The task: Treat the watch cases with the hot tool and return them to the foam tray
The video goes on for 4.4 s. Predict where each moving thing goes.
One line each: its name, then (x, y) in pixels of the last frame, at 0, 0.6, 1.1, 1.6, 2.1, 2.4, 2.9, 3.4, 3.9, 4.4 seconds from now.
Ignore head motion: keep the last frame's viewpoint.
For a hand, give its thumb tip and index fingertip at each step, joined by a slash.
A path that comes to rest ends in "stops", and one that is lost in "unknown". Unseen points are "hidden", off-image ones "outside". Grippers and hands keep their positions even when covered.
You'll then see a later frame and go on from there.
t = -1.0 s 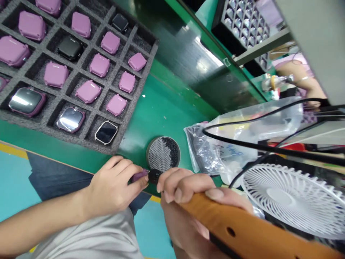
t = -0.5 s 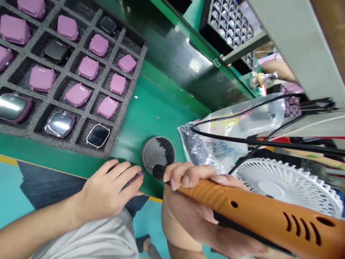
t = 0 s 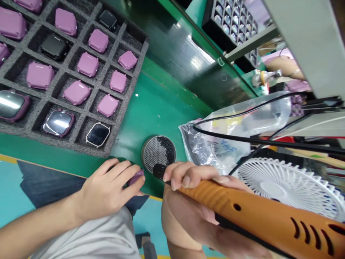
orange electric hand tool: (244, 212) (220, 224) (208, 220) (198, 218) (240, 210) (234, 205) (232, 206) (220, 210) (209, 213) (196, 213)
left hand: (138, 189)/(143, 178) (137, 189)/(144, 181) (138, 189)/(144, 180) (138, 189)/(143, 180) (136, 187)/(141, 178) (133, 188)/(143, 179) (131, 183)/(144, 179) (134, 181)/(144, 177) stops
right hand: (311, 248)/(227, 185) (253, 241)/(235, 217) (212, 236)/(192, 198) (220, 225)/(183, 206) (309, 254)/(226, 184) (292, 243)/(221, 183) (292, 246)/(222, 184) unknown

